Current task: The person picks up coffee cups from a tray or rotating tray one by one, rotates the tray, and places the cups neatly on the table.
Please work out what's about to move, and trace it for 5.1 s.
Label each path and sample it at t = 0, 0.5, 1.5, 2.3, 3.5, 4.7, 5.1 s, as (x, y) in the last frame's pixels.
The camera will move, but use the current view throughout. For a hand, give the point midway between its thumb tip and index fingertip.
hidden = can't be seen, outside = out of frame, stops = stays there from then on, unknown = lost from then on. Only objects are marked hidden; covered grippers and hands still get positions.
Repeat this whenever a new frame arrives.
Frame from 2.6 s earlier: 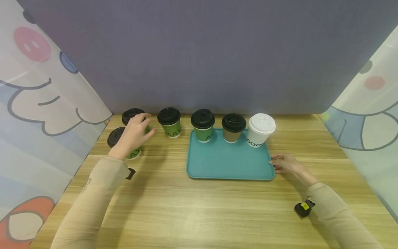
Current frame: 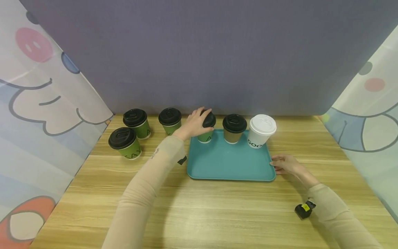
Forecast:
green coffee cup with black lid: (205, 127) (204, 126) (198, 128) (185, 132) (167, 137) (163, 140) (163, 140)
left hand: (213, 118) (213, 119) (206, 120) (191, 124) (170, 131) (166, 133) (165, 134)

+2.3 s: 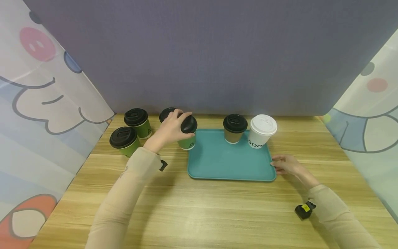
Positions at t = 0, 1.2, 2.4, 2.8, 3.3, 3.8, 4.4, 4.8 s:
green coffee cup with black lid: (185, 131) (168, 136) (163, 139) stops
left hand: (192, 124) (171, 130) (166, 133) (166, 134) (167, 134) (171, 131) (183, 130) (198, 130)

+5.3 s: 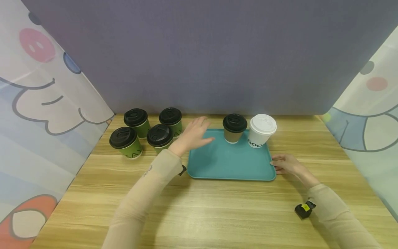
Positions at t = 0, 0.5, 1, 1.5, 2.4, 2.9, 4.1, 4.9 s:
brown coffee cup with black lid: (234, 128) (234, 128) (235, 128) (234, 127) (234, 128) (233, 130) (219, 135) (203, 144)
left hand: (213, 130) (227, 127) (236, 124) (243, 122) (245, 124) (244, 126) (230, 132) (211, 143)

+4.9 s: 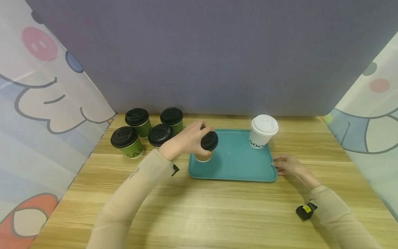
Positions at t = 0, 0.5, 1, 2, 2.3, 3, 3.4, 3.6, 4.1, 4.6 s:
brown coffee cup with black lid: (205, 145) (192, 150) (177, 155) (148, 163) (142, 164) (127, 166) (123, 166) stops
left hand: (212, 143) (199, 149) (182, 154) (149, 160) (141, 161) (123, 163) (119, 163) stops

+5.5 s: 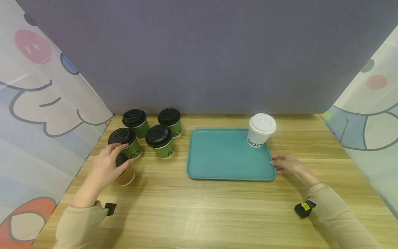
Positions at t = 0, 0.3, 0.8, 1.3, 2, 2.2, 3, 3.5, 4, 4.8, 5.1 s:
left hand: (125, 155) (138, 152) (167, 148) (193, 142) (217, 137) (222, 136) (243, 128) (260, 126) (273, 124) (277, 128) (274, 128)

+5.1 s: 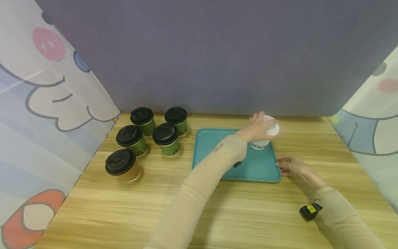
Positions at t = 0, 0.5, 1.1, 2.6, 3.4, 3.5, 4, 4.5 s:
white coffee cup with white lid: (263, 132) (258, 132) (249, 134) (212, 142) (186, 146) (184, 147) (176, 153) (169, 157)
left hand: (281, 130) (277, 131) (264, 131) (222, 142) (194, 145) (191, 147) (182, 155) (175, 159)

